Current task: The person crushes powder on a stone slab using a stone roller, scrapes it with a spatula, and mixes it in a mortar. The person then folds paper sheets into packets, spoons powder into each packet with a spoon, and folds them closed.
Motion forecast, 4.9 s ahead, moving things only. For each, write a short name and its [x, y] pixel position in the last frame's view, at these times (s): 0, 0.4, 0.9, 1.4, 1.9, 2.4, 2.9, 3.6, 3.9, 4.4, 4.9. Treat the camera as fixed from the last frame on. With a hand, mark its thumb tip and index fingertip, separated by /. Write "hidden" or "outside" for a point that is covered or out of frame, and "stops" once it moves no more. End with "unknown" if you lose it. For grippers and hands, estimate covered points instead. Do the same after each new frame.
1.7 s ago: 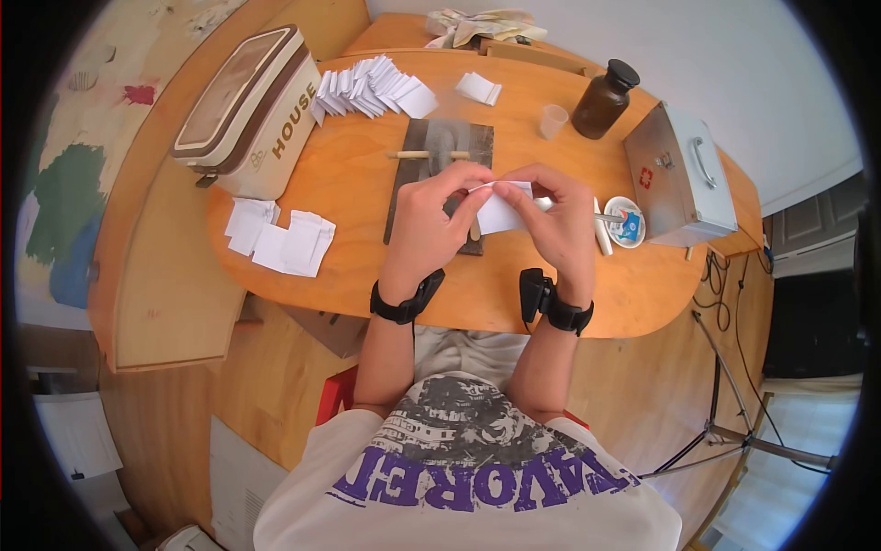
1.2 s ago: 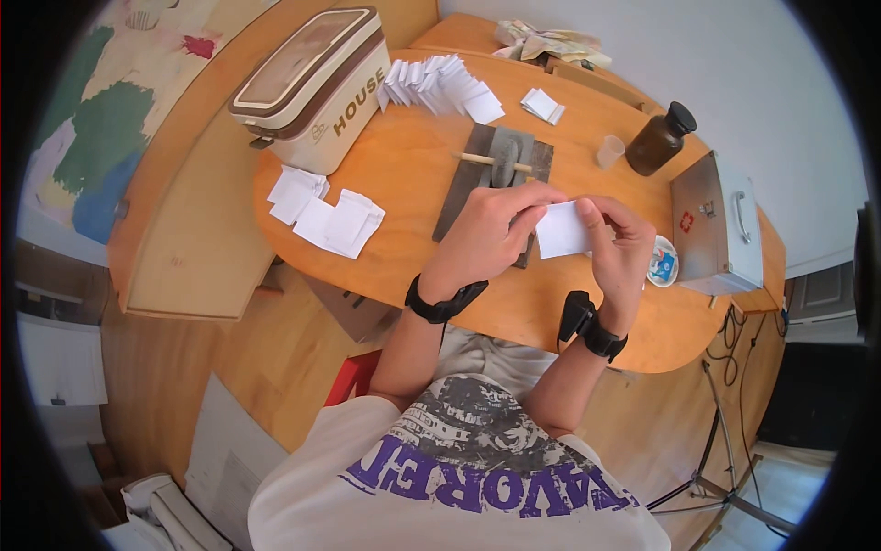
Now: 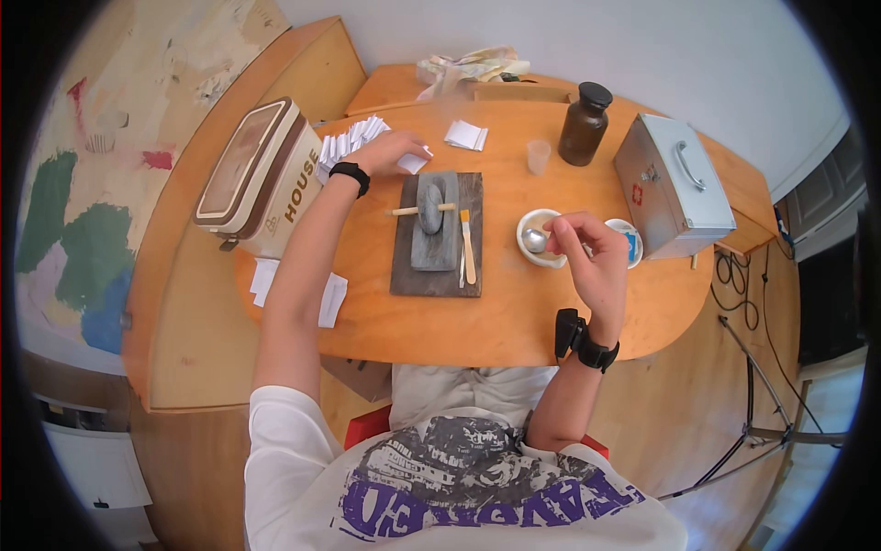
white paper packet: [332, 298] [332, 298] [327, 292] [320, 271] [475, 245] [503, 233] [518, 246] [496, 303] [500, 284] [489, 242] [486, 235]
metal spoon: [562, 244] [562, 244] [562, 244] [562, 244] [562, 244] [562, 244] [562, 244] [562, 244] [562, 244] [569, 243] [565, 223]
left hand: [410, 170]/[424, 156] [404, 156]/[414, 132] [331, 295]/[303, 277] [340, 290]/[319, 244] [479, 269]/[474, 209] [497, 260]/[496, 201] [501, 263]/[511, 220] [477, 314]/[501, 286] [488, 312]/[501, 254] [492, 267]/[493, 219] [494, 262]/[492, 214]
right hand: [557, 223]/[550, 228] [557, 224]/[548, 230] [552, 216]/[543, 224] [547, 226]/[540, 231] [503, 261]/[502, 235] [525, 237]/[525, 227] [522, 245]/[528, 232] [511, 300]/[497, 285] [534, 271]/[532, 253] [600, 233]/[613, 230] [580, 217]/[576, 219]

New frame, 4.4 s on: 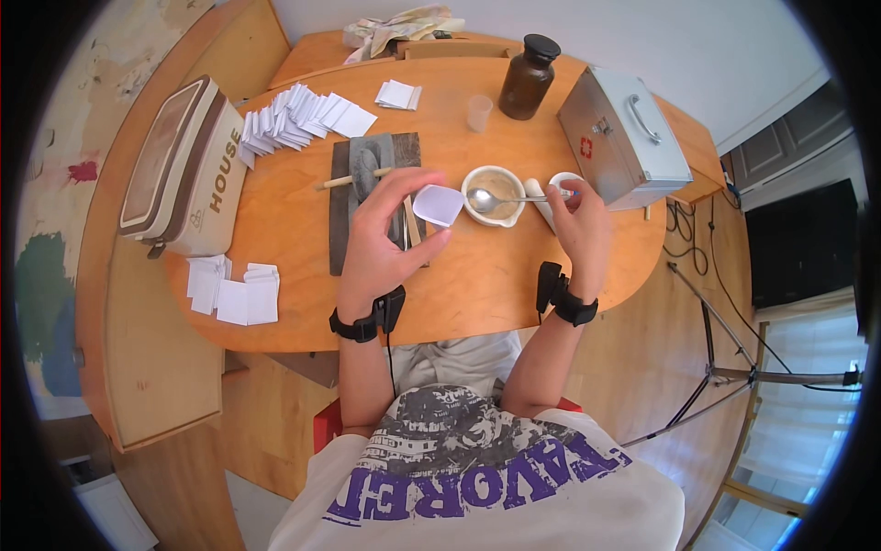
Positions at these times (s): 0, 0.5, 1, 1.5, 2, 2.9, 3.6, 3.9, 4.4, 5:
white paper packet: [436, 207] [434, 197] [437, 196] [442, 192] [438, 190] [441, 191] [440, 191] [436, 189] [436, 188] [466, 190]
metal spoon: [523, 200] [521, 180] [530, 185] [530, 172] [536, 167] [541, 182] [505, 177] [529, 176] [526, 189] [534, 171]
left hand: [442, 233]/[439, 180] [444, 227]/[437, 174] [442, 226]/[437, 173] [445, 218]/[437, 167] [446, 218]/[432, 167] [445, 217]/[434, 168] [453, 216]/[434, 169] [450, 215]/[429, 167] [449, 214]/[431, 167] [478, 214]/[461, 167]
right hand: [553, 187]/[566, 185] [533, 172]/[528, 174] [553, 173]/[545, 177] [574, 167]/[558, 166] [567, 171]/[557, 168] [572, 170]/[561, 174] [533, 180]/[527, 171] [564, 167]/[553, 166] [552, 175]/[543, 181] [569, 167]/[558, 165]

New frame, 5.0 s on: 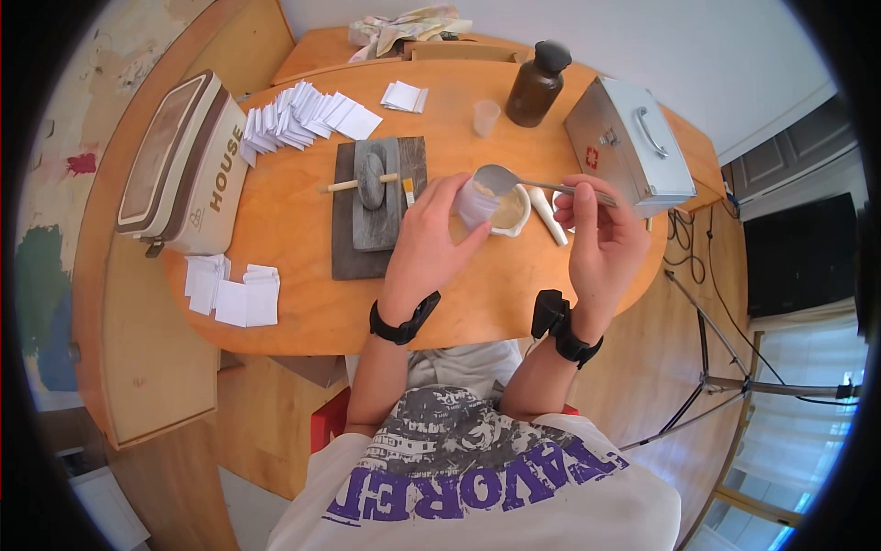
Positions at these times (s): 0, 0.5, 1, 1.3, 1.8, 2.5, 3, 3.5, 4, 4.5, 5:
white paper packet: [475, 202] [468, 187] [457, 176] [463, 181] [470, 190] [462, 179] [464, 180] [471, 190] [472, 190] [463, 182] [466, 186]
metal spoon: [542, 185] [559, 168] [522, 196] [540, 193] [533, 180] [520, 194] [534, 198] [548, 173] [536, 176] [528, 199] [539, 198]
left hand: [485, 225]/[469, 177] [479, 207]/[463, 165] [477, 200]/[456, 158] [478, 202]/[457, 161] [480, 208]/[464, 164] [478, 201]/[452, 158] [477, 201]/[455, 161] [480, 208]/[464, 165] [482, 208]/[468, 165] [476, 202]/[453, 161] [477, 204]/[456, 163]
right hand: [580, 184]/[568, 181] [593, 175]/[583, 170] [538, 184]/[533, 187] [569, 182]/[559, 186] [570, 181]/[560, 177] [538, 183]/[533, 185] [563, 184]/[552, 191] [592, 175]/[576, 172] [572, 183]/[561, 176] [549, 188]/[544, 191] [569, 186]/[557, 192]

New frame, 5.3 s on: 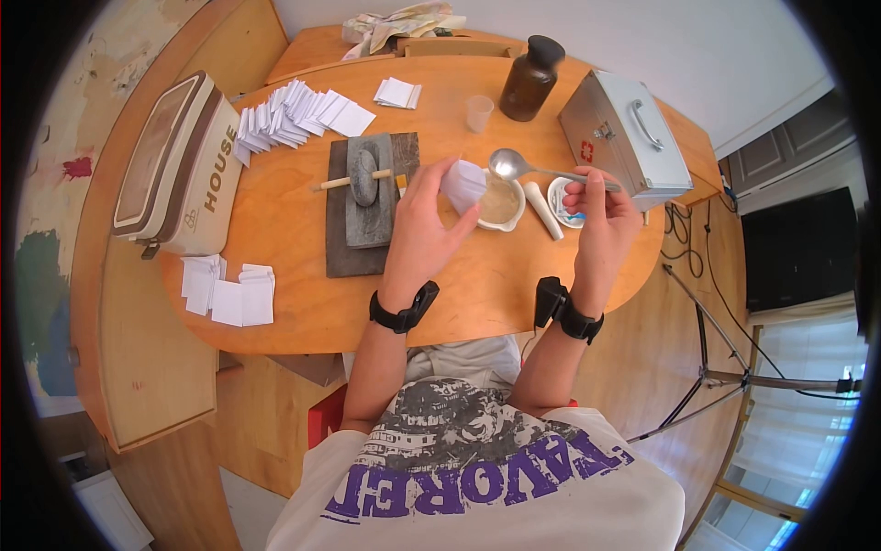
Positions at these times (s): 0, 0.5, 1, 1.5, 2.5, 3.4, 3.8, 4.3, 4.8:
white paper packet: [463, 185] [462, 184] [458, 178] [459, 180] [461, 184] [471, 249] [455, 266] [466, 251] [464, 244]
metal spoon: [552, 172] [524, 170] [528, 196] [533, 192] [512, 175] [536, 171] [537, 178] [524, 191] [521, 197]
left hand: [474, 204]/[454, 161] [475, 204]/[453, 159] [471, 200]/[445, 155] [472, 201]/[447, 156] [470, 201]/[448, 158] [461, 203]/[446, 169] [453, 279]/[455, 243] [448, 256]/[445, 251] [448, 232]/[441, 230]
right hand: [592, 171]/[575, 172] [565, 176]/[552, 171] [549, 186]/[544, 187] [563, 179]/[553, 184] [535, 180]/[530, 173] [570, 165]/[559, 166] [568, 168]/[557, 172] [549, 176]/[542, 182] [550, 186]/[563, 177]

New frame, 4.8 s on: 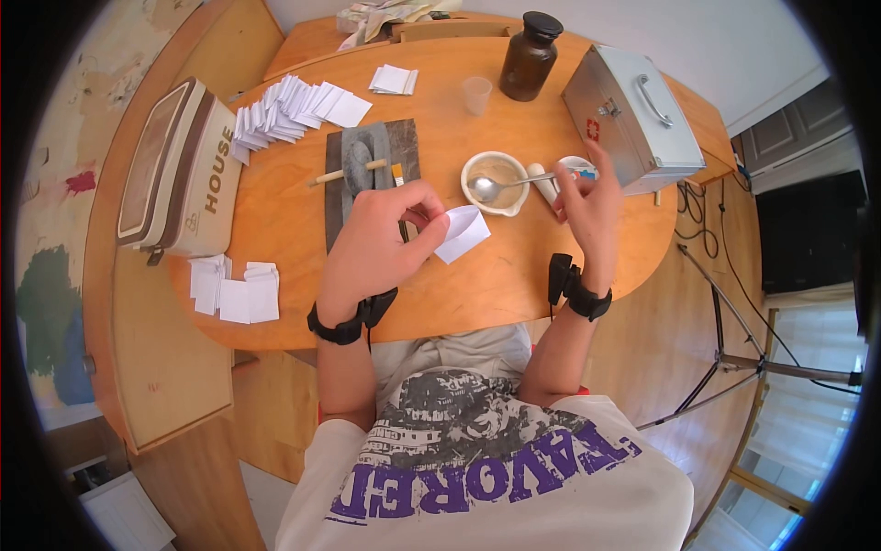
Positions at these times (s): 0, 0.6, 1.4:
white paper packet: [461, 233] [472, 215] [463, 216]
left hand: [443, 221]/[436, 220] [441, 197]/[451, 182] [434, 197]/[432, 185]
right hand: [553, 168]/[567, 157] [486, 190]/[483, 182] [486, 182]/[474, 175]

